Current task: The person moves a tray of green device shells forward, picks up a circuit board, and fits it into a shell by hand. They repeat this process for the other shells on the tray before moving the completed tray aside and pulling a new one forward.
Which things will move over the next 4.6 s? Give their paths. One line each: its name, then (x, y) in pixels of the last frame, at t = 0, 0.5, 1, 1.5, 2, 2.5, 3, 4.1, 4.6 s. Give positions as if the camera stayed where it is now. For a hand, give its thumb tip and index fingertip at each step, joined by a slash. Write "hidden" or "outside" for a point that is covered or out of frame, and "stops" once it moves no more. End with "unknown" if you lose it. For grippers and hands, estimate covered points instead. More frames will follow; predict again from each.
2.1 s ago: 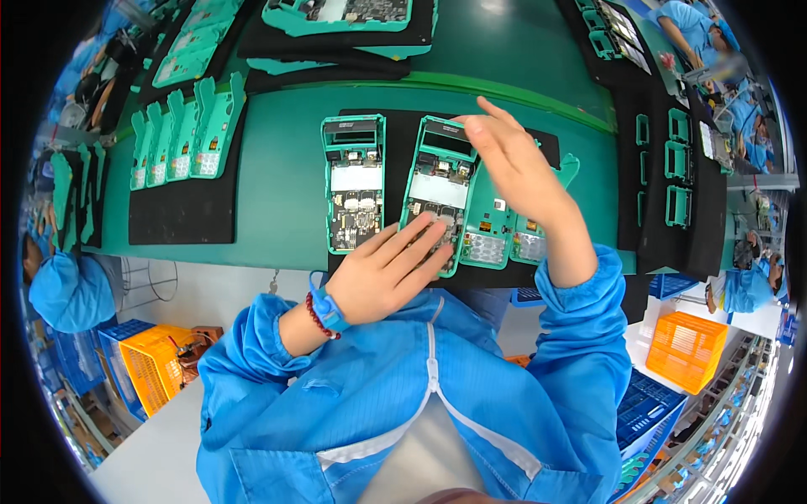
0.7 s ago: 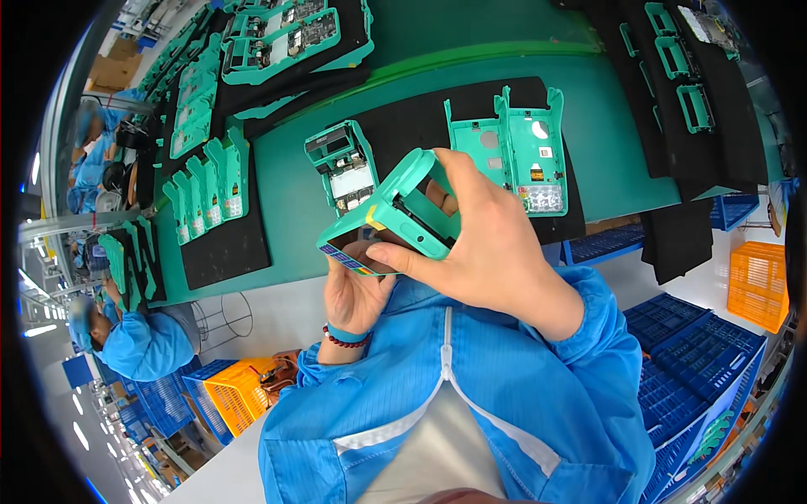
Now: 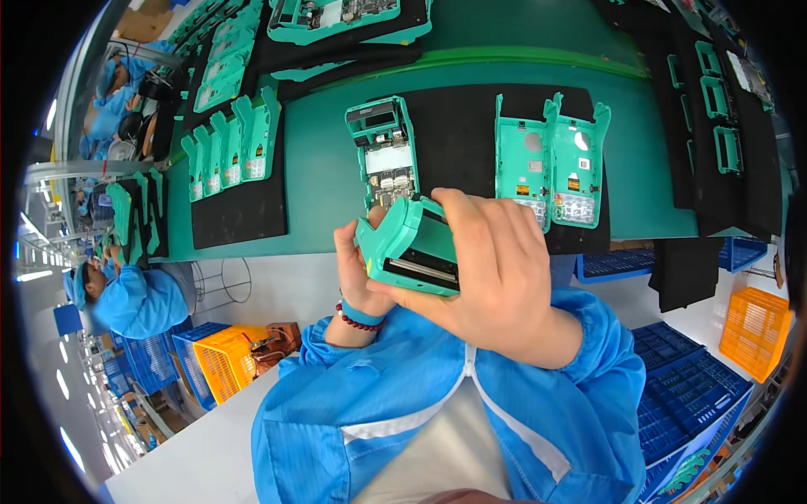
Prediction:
green device shell with circuit board: (410, 246) (421, 230) (439, 201) (392, 267) (434, 219) (421, 245) (457, 202) (450, 160) (474, 160)
circuit board with green printer frame: (729, 67) (729, 67) (729, 67) (729, 67) (729, 67) (729, 67) (729, 67) (729, 67) (745, 90)
left hand: (352, 220)/(378, 232) (346, 222)/(384, 212) (351, 223)/(400, 198) (339, 208)/(368, 218) (335, 194)/(380, 195) (360, 198)/(401, 171) (355, 212)/(394, 179) (455, 242)/(455, 228) (475, 242)/(470, 236)
right hand: (390, 289)/(444, 198) (400, 266)/(457, 179) (430, 224)/(477, 153) (432, 292)/(409, 210) (446, 258)/(462, 158) (465, 274)/(428, 218) (473, 240)/(490, 144) (729, 177)/(745, 157) (758, 95)/(756, 98)

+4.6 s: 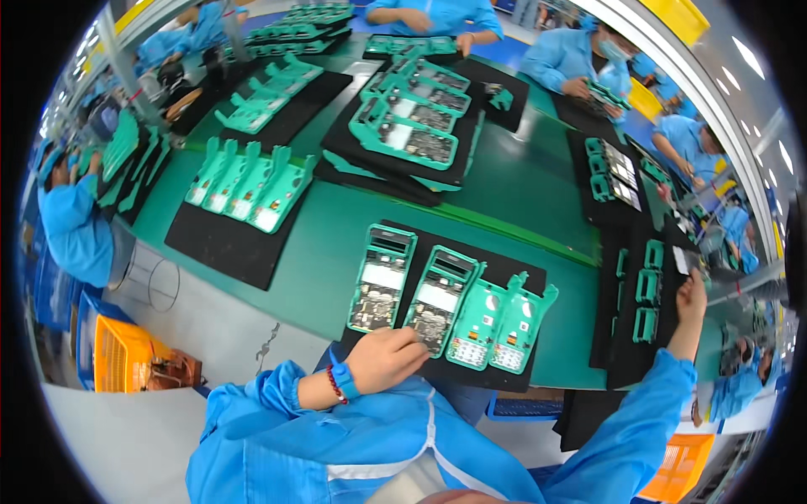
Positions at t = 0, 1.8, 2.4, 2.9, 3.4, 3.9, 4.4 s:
green device shell: (479, 320) (479, 320) (479, 320) (479, 320) (472, 321) (475, 317) (472, 335)
circuit board with green printer frame: (676, 258) (445, 363) (474, 370) (499, 316) (476, 315) (476, 313) (467, 332)
left hand: (422, 360)/(420, 355) (417, 385)/(445, 343) (447, 363)/(460, 347) (433, 372)/(445, 366) (433, 368)/(458, 356) (455, 378)/(479, 344) (439, 383)/(454, 355)
right hand: (688, 260)/(686, 263) (446, 374)/(455, 349) (472, 383)/(496, 342) (517, 321)/(536, 297) (480, 298)/(503, 273) (480, 288)/(504, 274) (536, 320)/(544, 291)

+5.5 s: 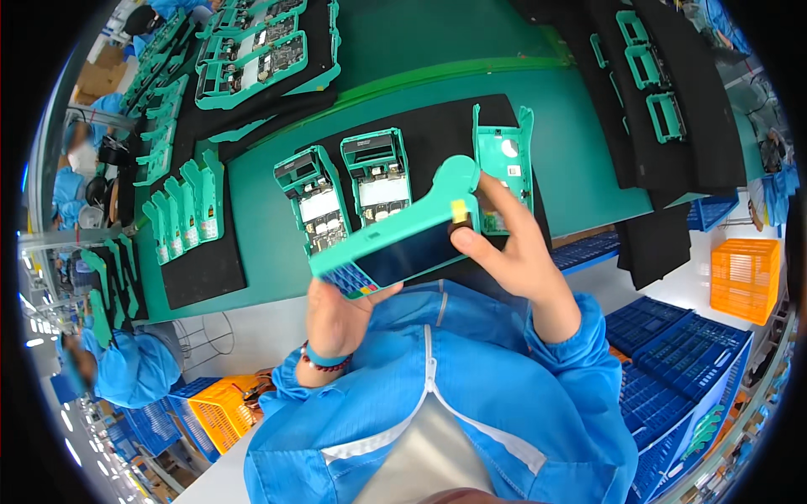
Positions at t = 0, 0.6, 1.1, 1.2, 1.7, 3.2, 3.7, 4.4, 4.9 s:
green device shell: (397, 236) (434, 187) (437, 187) (432, 188) (443, 182) (429, 182) stops
circuit board with green printer frame: (664, 116) (664, 116) (664, 116) (664, 116) (664, 116) (464, 226) (452, 234) (436, 234) (488, 240)
black foam sheet: (700, 101) (700, 101) (772, 140) hidden (669, 253) (646, 243) stops
left hand: (327, 284)/(358, 244) (451, 266)/(461, 232) (448, 264)/(462, 233) (446, 263)/(461, 232) (442, 256)/(461, 227) (444, 260)/(442, 199) (455, 275)/(457, 226) (450, 281)/(442, 220) (465, 275)/(460, 214)
right hand: (454, 231)/(469, 171) (560, 174)/(575, 133) (776, 253)/(775, 246) (762, 284)/(764, 280) (648, 281)/(645, 285) (476, 245)/(490, 186) (465, 257)/(473, 234) (460, 255)/(459, 232) (472, 240)/(483, 236)

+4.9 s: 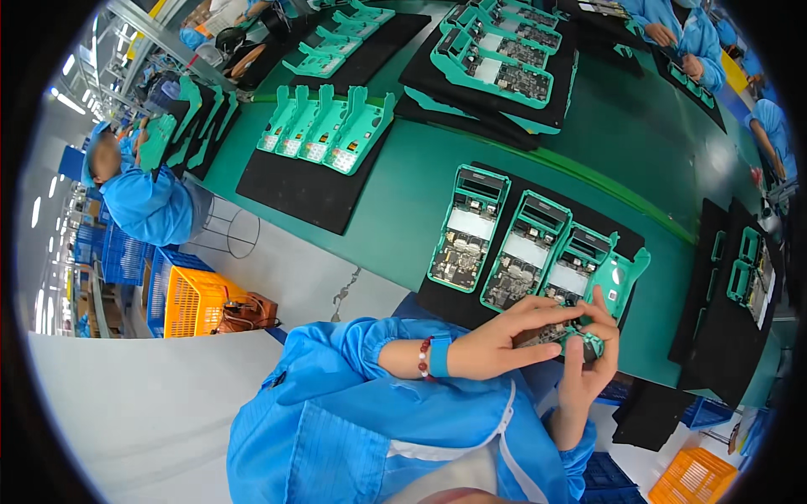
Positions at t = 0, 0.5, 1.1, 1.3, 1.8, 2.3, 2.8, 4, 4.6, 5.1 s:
green device shell: (614, 285) (614, 285) (614, 285) (614, 285) (614, 285) (614, 285) (602, 297) (586, 314) (606, 308) (606, 310)
circuit board with green printer frame: (561, 336) (537, 327) (541, 364) (539, 374) (640, 326) (597, 303) (591, 295) hidden (592, 305) (593, 311)
left hand: (553, 356)/(579, 311) (530, 349)/(550, 292) (510, 368)/(553, 347) (522, 386)/(558, 346) (553, 348)/(568, 340) (548, 346)/(566, 345) (557, 358)/(586, 340) (482, 266)/(514, 287) (558, 360)/(585, 349) (558, 363)/(582, 352)
right hand: (578, 335)/(582, 336) (608, 326)/(575, 310) (551, 377)/(561, 364) (539, 410)/(566, 366) (652, 339)/(679, 320) (613, 299)/(632, 274) (615, 262)/(629, 244) (572, 345)/(645, 300) (611, 321)/(626, 308) (599, 308)/(607, 304)

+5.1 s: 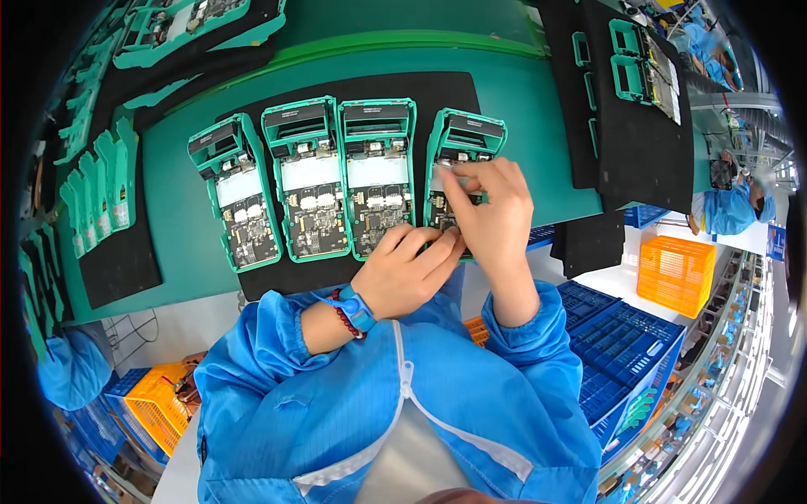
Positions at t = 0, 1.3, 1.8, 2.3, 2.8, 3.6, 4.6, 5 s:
green device shell with circuit board: (309, 175) (309, 175) (309, 175) (309, 175) (309, 175) (316, 175) outside outside
green device shell: (377, 174) (377, 174) (377, 174) (377, 174) (377, 174) (382, 188) outside hidden
green device shell: (459, 180) (452, 181) (453, 177) (453, 177) (450, 171) (452, 196) hidden hidden
circuit board with green printer frame: (377, 173) (377, 173) (377, 173) (377, 173) (377, 173) (382, 187) outside hidden
black foam tray: (356, 183) (356, 183) (356, 183) (356, 183) (356, 183) (352, 189) outside outside
left hand: (440, 263)/(460, 238) (441, 262)/(462, 237) (446, 262)/(462, 239) (442, 267)/(465, 242) (456, 254)/(471, 220) (383, 269)/(407, 267) (173, 39)/(195, 15) (106, 59)/(107, 33)
right hand: (451, 180)/(458, 171) (505, 53)/(500, 56) (499, 41)/(504, 39) (518, 125)/(509, 107) (467, 127)/(467, 108) (453, 100)/(460, 91) (495, 21)/outside outside

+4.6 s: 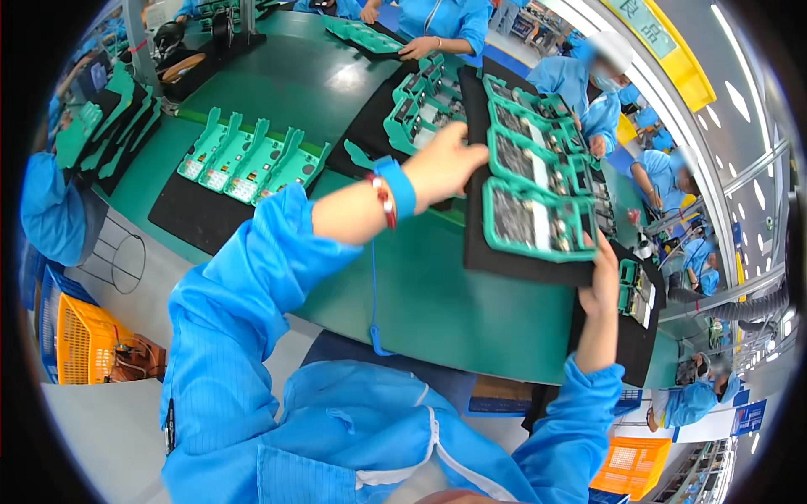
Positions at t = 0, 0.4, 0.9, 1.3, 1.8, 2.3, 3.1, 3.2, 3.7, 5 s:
green device shell with circuit board: (536, 170) (466, 110) (477, 107) (477, 107) (477, 107) (477, 107) (477, 107) (477, 107) hidden hidden
green device shell: (532, 132) (477, 92) (486, 92) (486, 92) (486, 92) (486, 92) (486, 92) (486, 92) hidden hidden
green device shell: (530, 103) (486, 77) (494, 80) (494, 80) (494, 80) (494, 80) (494, 80) (494, 80) hidden hidden
circuit board with green printer frame: (532, 132) (477, 92) (486, 92) (486, 92) (486, 92) (486, 92) (486, 92) (486, 92) hidden hidden
circuit board with green printer frame: (530, 103) (486, 77) (494, 80) (494, 80) (494, 80) (494, 80) (494, 80) (494, 80) hidden hidden
circuit board with green printer frame: (634, 306) (634, 306) (634, 306) (634, 306) (634, 306) (634, 306) (634, 306) (634, 306) (444, 357) (449, 373)
black foam tray: (527, 176) (456, 123) (466, 128) (466, 128) (466, 128) (466, 128) (466, 128) (466, 128) (466, 128) hidden
black foam tray with four empty green shells: (233, 189) (233, 189) (252, 204) (258, 204) (382, 298) (446, 308) (464, 311) stops
left hand: (490, 156)/(487, 151) (413, 98)/(418, 81) (295, 302)/(267, 268) (292, 296)/(288, 279) (356, 366)/(362, 339) (410, 329)/(428, 299) (439, 343)/(443, 322) (441, 341)/(447, 319) (476, 304)/(481, 311) (482, 372)/(478, 294)
right hand: (586, 244)/(582, 225) (499, 167)/(500, 179) (489, 225)/(487, 222) (383, 277)/(377, 266) (463, 314)/(463, 293) (499, 339)/(519, 317) (654, 316)/(650, 321) (655, 318)/(651, 322) (484, 363)/(491, 335) (507, 336)/(511, 331)

